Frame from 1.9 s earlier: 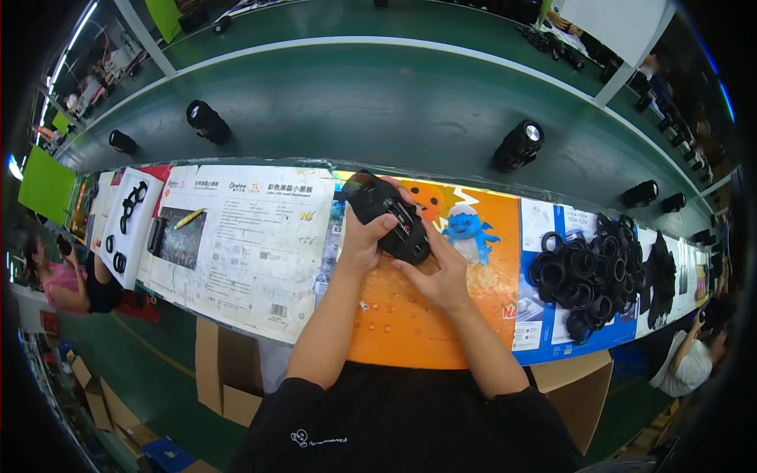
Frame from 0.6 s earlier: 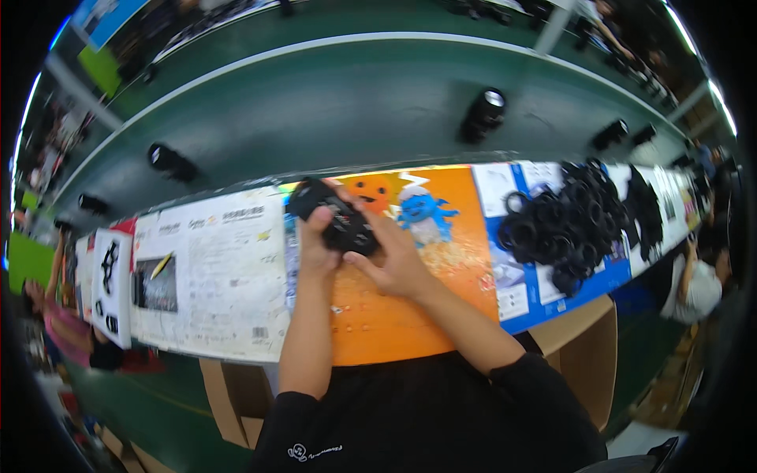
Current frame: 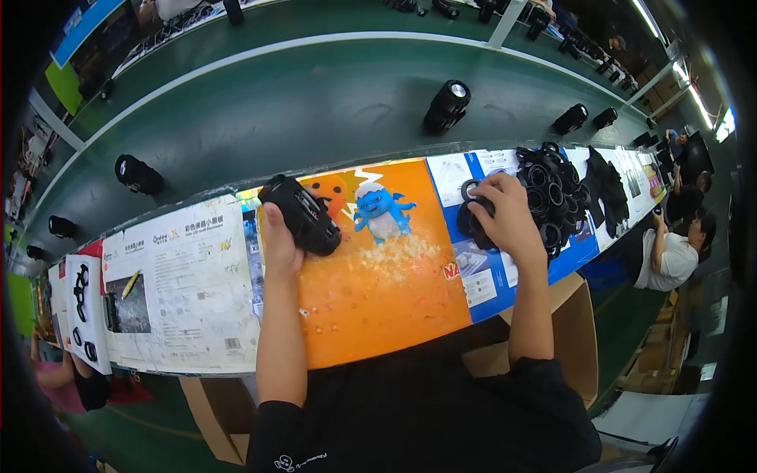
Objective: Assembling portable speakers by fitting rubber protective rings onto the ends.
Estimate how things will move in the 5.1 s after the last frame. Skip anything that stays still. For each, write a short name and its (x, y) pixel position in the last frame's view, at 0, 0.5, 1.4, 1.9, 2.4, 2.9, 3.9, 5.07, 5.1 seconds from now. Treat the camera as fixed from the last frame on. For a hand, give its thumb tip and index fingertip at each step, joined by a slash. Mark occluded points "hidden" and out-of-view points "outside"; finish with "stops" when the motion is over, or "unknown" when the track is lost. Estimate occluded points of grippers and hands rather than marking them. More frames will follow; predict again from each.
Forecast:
black cylindrical portable speaker: (300, 215) (319, 209) (336, 205) (334, 209) (341, 216) (350, 220) (350, 221) (372, 224) (372, 224)
black rubber ring: (480, 210) (462, 214) (373, 245) (379, 234) (365, 188) (339, 190) (334, 197) (358, 215) (359, 216)
left hand: (271, 207)/(299, 186) (266, 189)/(309, 175) (315, 195)/(314, 180) (307, 197)/(315, 177) (326, 212)/(329, 185) (347, 217)/(343, 190) (344, 217)/(339, 185) (383, 243)/(360, 205) (383, 243)/(360, 204)
right hand: (478, 205)/(476, 193) (466, 206)/(471, 198) (393, 248)/(388, 232) (386, 250)/(387, 235) (373, 197)/(367, 189) (358, 191)/(349, 189) (369, 207)/(321, 203) (327, 193)/(330, 207) (327, 193)/(330, 207)

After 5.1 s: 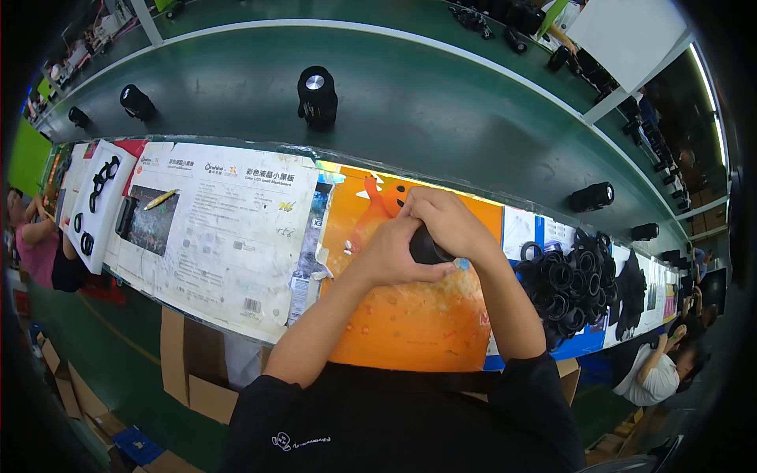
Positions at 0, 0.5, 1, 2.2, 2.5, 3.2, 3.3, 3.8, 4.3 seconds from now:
black cylindrical portable speaker: (428, 245) (376, 218) (425, 190) (505, 149) stops
black cylindrical portable speaker: (317, 97) (317, 97) (317, 97) (351, 110) (349, 119) (402, 213) (402, 208) (398, 221) (383, 225)
black rubber ring: (433, 236) (356, 183) (389, 177) hidden hidden hidden hidden hidden hidden
left hand: (446, 271)/(435, 226) (355, 189)/(386, 190) (417, 211)/(381, 167) (417, 227)/(393, 181) (398, 200)/(387, 185) (384, 189)/(407, 179) (374, 186)/(397, 173) (400, 218)/(389, 178) (385, 210)/(378, 179)
right hand: (414, 203)/(407, 216) (417, 222)/(402, 219) (477, 183)/(461, 177) (366, 117)/(377, 73) (380, 119)/(401, 81) (405, 237)/(436, 191) (392, 247)/(427, 201) (385, 261)/(411, 215) (378, 263)/(410, 216)

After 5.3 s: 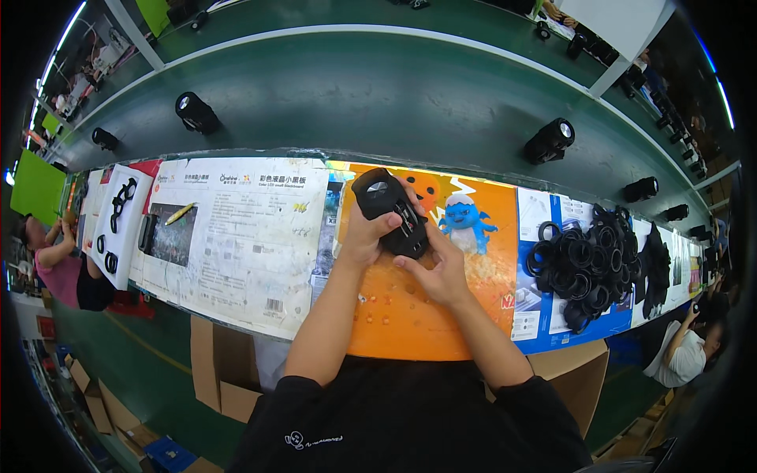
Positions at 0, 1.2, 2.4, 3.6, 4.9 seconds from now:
black cylindrical portable speaker: (392, 214) (398, 212) (403, 213) (425, 230) (450, 235)
black rubber ring: hidden (552, 235) (449, 246) (440, 209) (456, 229)
left hand: (401, 218)/(402, 182) (399, 197)/(402, 179) (403, 196)/(415, 174) (447, 245)/(439, 198) (472, 256)/(458, 209)
right hand: (395, 261)/(414, 222) (505, 237)/(498, 221) (457, 263)/(458, 249) (454, 233)/(438, 208) (433, 190)/(430, 207)

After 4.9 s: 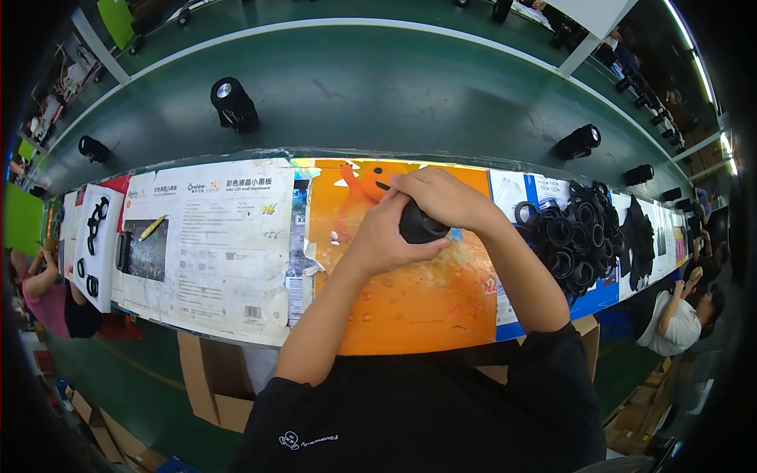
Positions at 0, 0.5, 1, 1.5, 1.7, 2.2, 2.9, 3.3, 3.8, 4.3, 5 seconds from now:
black cylindrical portable speaker: (421, 223) (413, 228) (374, 229) (371, 223) (373, 221) (373, 212) (422, 95) (440, 91) (538, 120) stops
black cylindrical portable speaker: (234, 105) (234, 105) (234, 105) (234, 105) (234, 105) (234, 105) (234, 105) (299, 82) (374, 141) (391, 182) (396, 190)
black rubber ring: (427, 216) (426, 224) (392, 202) (368, 177) (364, 177) (362, 167) (438, 90) (447, 81) hidden hidden hidden
left hand: (446, 243)/(427, 196) (443, 254)/(425, 209) (413, 229)/(405, 194) (338, 174)/(388, 177) (330, 171)/(386, 177) (353, 176)/(380, 171) (314, 121)/(280, 106) (325, 94)/(288, 78) (361, 138)/(334, 132) (349, 164)/(367, 154) (352, 181)/(354, 152)
right hand: (399, 179)/(399, 196) (404, 188)/(402, 202) (402, 265)/(409, 263) outside/(377, 461) outside/(384, 466) (404, 324)/(411, 321) (419, 101)/(436, 70) (446, 101)/(453, 69) (397, 217)/(419, 166) (398, 221)/(412, 182) (384, 241)/(405, 187)

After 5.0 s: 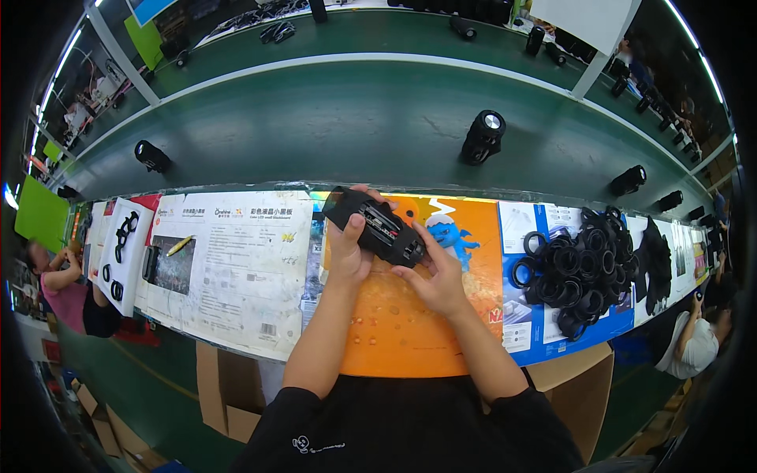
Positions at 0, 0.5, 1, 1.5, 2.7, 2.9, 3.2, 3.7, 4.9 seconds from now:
black cylindrical portable speaker: (375, 227) (377, 232) (374, 237) (403, 235) (377, 242) (372, 244) (374, 246) (386, 250) (381, 258)
black rubber ring: hidden hidden (522, 272) (522, 272) (455, 248) (453, 248) (443, 223) (404, 211) (408, 227)
left hand: (360, 216)/(365, 188) (380, 238)/(384, 194) (378, 243)/(387, 203) (381, 223)/(385, 203) (386, 213)/(402, 197) (394, 219)/(403, 197) (403, 226)/(410, 202) (425, 243)/(424, 210) (437, 248)/(427, 205)
right hand: (393, 271)/(414, 221) (395, 277)/(414, 230) (391, 282)/(415, 233) (398, 273)/(415, 229) (457, 264)/(464, 248) (455, 262)/(459, 249) (450, 234)/(450, 226) (424, 207)/(421, 209) (442, 240)/(404, 231)

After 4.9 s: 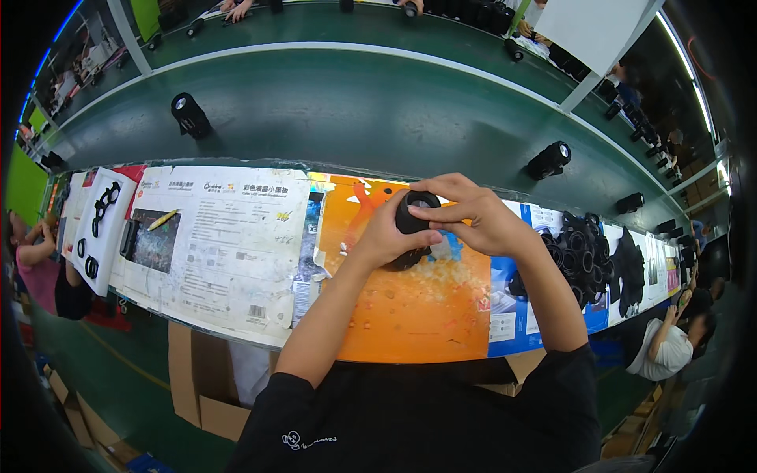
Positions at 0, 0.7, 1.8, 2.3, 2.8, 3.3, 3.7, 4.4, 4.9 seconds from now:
black cylindrical portable speaker: (412, 229) (424, 233) (404, 220) (406, 224) (405, 227) (413, 231) (411, 231) (408, 226) (427, 239)
black rubber ring: (420, 208) (430, 226) (413, 186) (416, 195) (414, 200) (426, 208) (423, 209) (418, 197) (444, 224)
left hand: (437, 234)/(426, 193) (447, 247)/(432, 208) (400, 196)/(413, 196) (400, 204)/(415, 200) (400, 215)/(420, 204) (413, 229)/(418, 202) (413, 226)/(419, 206) (405, 209)/(416, 197) (436, 247)/(427, 213)
right hand: (443, 226)/(411, 214) (407, 203)/(409, 205) (433, 187)/(412, 173) (436, 196)/(418, 176) (453, 202)/(443, 194) (422, 218)/(427, 196) (476, 198)/(449, 189) (432, 211)/(433, 182) (458, 196)/(438, 184)

